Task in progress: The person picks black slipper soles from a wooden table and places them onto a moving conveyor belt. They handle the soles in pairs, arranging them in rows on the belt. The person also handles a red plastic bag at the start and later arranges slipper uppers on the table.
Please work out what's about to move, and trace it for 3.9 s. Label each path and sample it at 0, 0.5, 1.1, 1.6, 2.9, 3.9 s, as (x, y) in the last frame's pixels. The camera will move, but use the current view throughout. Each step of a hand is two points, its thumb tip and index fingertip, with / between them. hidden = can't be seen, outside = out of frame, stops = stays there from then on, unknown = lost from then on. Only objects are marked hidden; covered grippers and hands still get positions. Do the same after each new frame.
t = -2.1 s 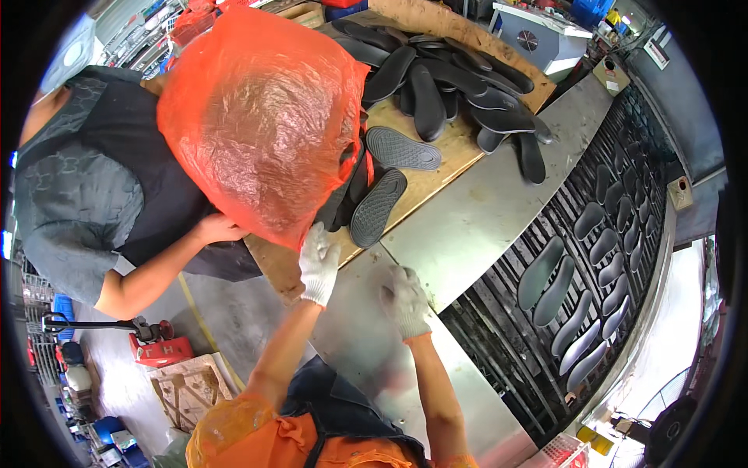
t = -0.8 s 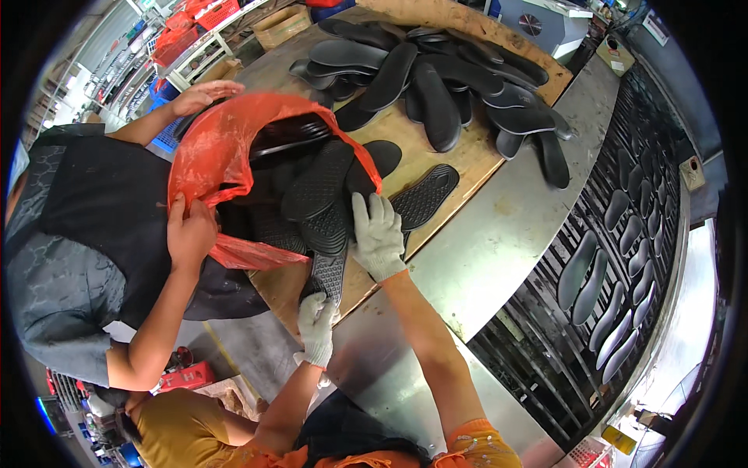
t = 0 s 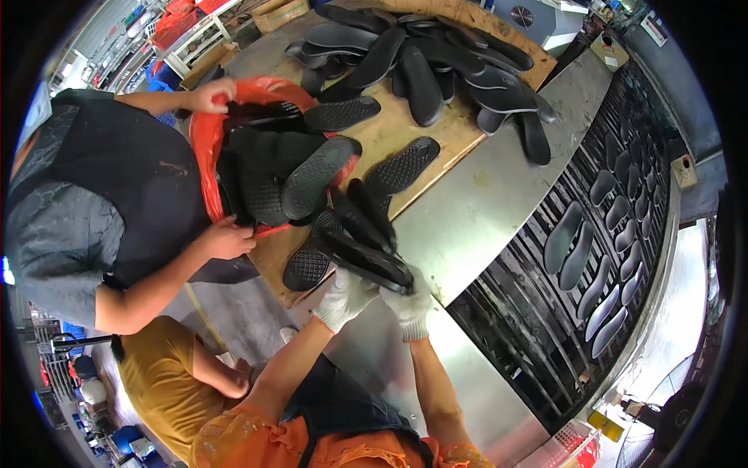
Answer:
stack of black slipper soles: (362, 252) (385, 283) (373, 310) (395, 322) (453, 345) (499, 346)
black slipper sole: (594, 287) (594, 287) (594, 287) (594, 287) (606, 264) (614, 234)
left hand: (341, 255)/(370, 248) (382, 287)/(387, 278) (362, 296)/(364, 275) (391, 352)/(392, 312) (457, 361)/(447, 329) (484, 356)/(479, 334)
right hand: (380, 286)/(396, 261) (402, 307)/(422, 281) (385, 290)/(394, 293) (390, 362)/(427, 325) (592, 285)/(599, 278) (484, 362)/(489, 341)

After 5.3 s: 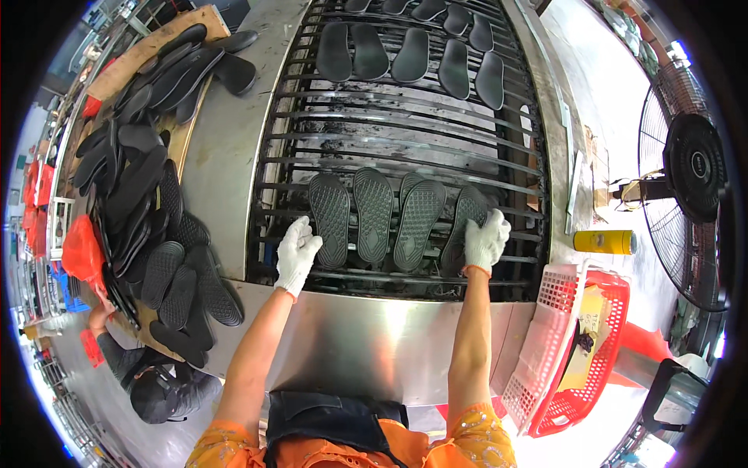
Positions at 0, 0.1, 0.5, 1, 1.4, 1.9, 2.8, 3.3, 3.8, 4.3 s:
stack of black slipper soles: (415, 220) (413, 221) (409, 206) (334, 204) stops
stack of black slipper soles: hidden hidden hidden (211, 285) (211, 285) (239, 274) (237, 288) (218, 309) (255, 302) (230, 319)
left hand: (317, 239)/(304, 219) (314, 247)/(303, 227) (304, 275)/(300, 262) (258, 294)/(248, 282) (177, 301)/(148, 289) (190, 304)/(177, 294) (205, 318)/(205, 310) (227, 337)/(228, 325) (238, 310)/(206, 282) (232, 339)/(228, 318)
right hand: (465, 223)/(489, 214) (434, 221)/(459, 208) (432, 218)/(454, 204) (417, 222)/(436, 205) (242, 317)/(240, 275) (242, 283)/(250, 255) (243, 295)/(241, 274) (231, 313)/(228, 288) (269, 309)/(265, 286) (248, 322)/(243, 302)

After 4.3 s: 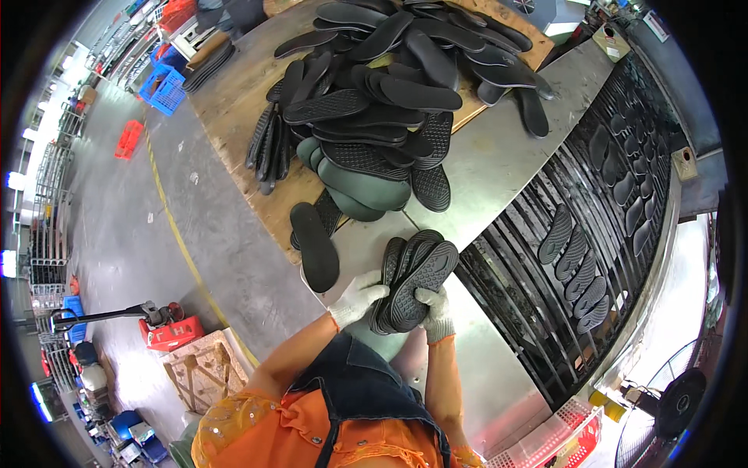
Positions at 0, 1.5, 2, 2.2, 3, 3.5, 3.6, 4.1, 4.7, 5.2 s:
stack of black slipper soles: (415, 281) (555, 328) (563, 325) (552, 317) (576, 297) stops
stack of black slipper soles: (356, 187) (356, 187) (356, 187) (356, 187) (356, 187) (340, 176) (340, 177) (331, 189) (385, 241) (383, 242)
black slipper sole: hidden hidden hidden hidden (310, 227) (310, 227) (310, 227) (322, 215) (336, 201) (367, 249)
left hand: (384, 291)/(391, 272) (491, 284)/(504, 265) (490, 281)/(498, 264) (487, 285)/(491, 267) (376, 233)/(370, 217) (350, 190)/(340, 183) (351, 192)/(343, 188) (330, 207)/(328, 195) (347, 233)/(327, 198) (373, 255)/(365, 243)
right hand: (418, 293)/(418, 272) (541, 326)/(543, 321) (557, 344)/(562, 346) (565, 353)/(570, 351) (461, 313)/(473, 299) (381, 202)/(382, 179) (380, 184)/(379, 164) (390, 163)/(388, 148) (384, 269)/(410, 250) (388, 266)/(414, 248)

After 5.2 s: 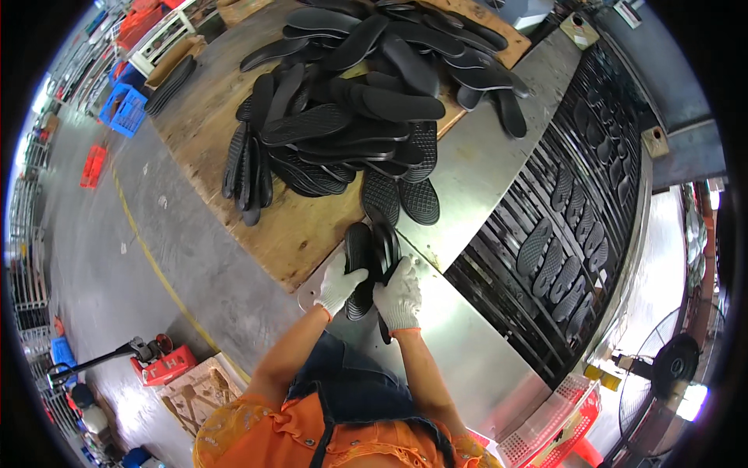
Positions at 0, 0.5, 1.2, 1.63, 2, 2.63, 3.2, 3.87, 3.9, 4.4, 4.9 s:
stack of black slipper soles: (380, 267) (387, 281) (422, 316) (469, 323) (523, 310) (538, 316) (552, 309) (552, 297) stops
black slipper sole: (358, 269) (366, 292) hidden hidden hidden hidden hidden hidden hidden hidden hidden
left hand: (365, 274)/(354, 262) (375, 292)/(368, 283) (398, 333)/(402, 308) (443, 315)/(445, 295) (488, 293)/(492, 270) (486, 285)/(492, 266) (473, 289)/(475, 273) (413, 272)/(410, 263) (408, 269)/(404, 261) (372, 274)/(371, 266) (361, 260)/(361, 250)
right hand: (382, 285)/(405, 264) (390, 292)/(408, 279) (412, 338)/(422, 313) (457, 334)/(458, 317) (517, 315)/(518, 307) (540, 331)/(539, 333) (527, 318)/(545, 311) (490, 297)/(513, 278) (482, 293)/(504, 271) (381, 170)/(372, 138) (395, 173)/(390, 151)

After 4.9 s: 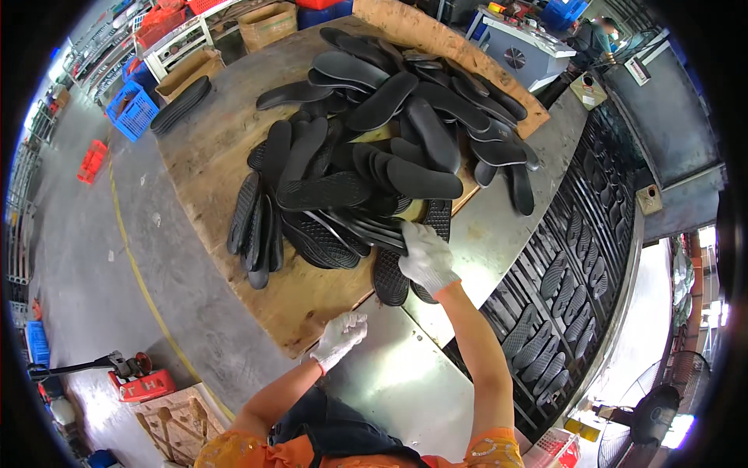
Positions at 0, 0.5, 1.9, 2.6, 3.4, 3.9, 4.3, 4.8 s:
stack of black slipper soles: (365, 228) (417, 346) (474, 394) (520, 383) (538, 386) (535, 378) (536, 372) (545, 360)
left hand: (365, 330)/(365, 318) (396, 367)/(400, 316) (445, 382)/(449, 369) (480, 356)/(482, 346) (473, 351)/(473, 333) (467, 358)/(466, 346) (456, 362)/(454, 353) (354, 310)/(350, 298)
right hand: (410, 252)/(407, 228) (394, 370)/(416, 333) (464, 395)/(464, 383) (510, 387)/(510, 383) (517, 384)/(533, 382) (528, 385)/(536, 386) (530, 385)/(540, 386) (432, 353)/(450, 333)

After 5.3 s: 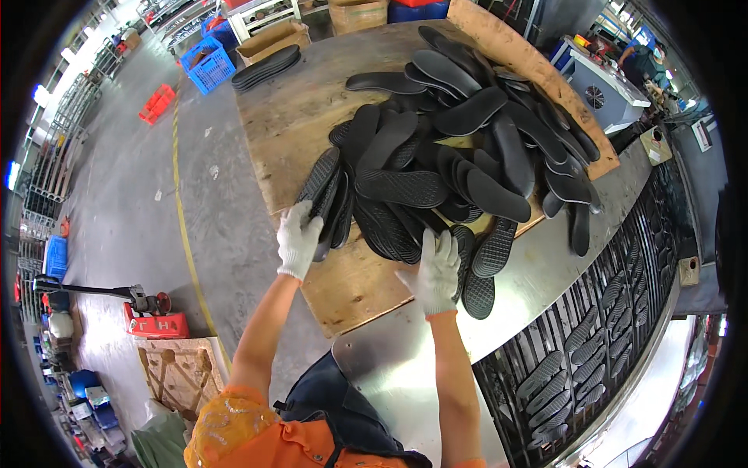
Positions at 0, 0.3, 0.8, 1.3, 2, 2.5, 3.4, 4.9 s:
stack of black slipper soles: (392, 232) (390, 233) (386, 249) (403, 257) (404, 323) (417, 378) (467, 417) (531, 403)
left hand: (320, 223)/(312, 207) (373, 260)/(360, 243) (378, 258)/(363, 250) (374, 260)/(352, 245) (387, 320)/(388, 302) (406, 379)/(406, 357) (461, 414)/(464, 400) (496, 372)/(505, 354)
right hand: (406, 269)/(431, 232) (412, 222)/(429, 213) (390, 278)/(410, 253) (420, 273)/(417, 256) (398, 342)/(406, 314) (408, 397)/(416, 375) (459, 427)/(465, 411) (532, 416)/(545, 417)

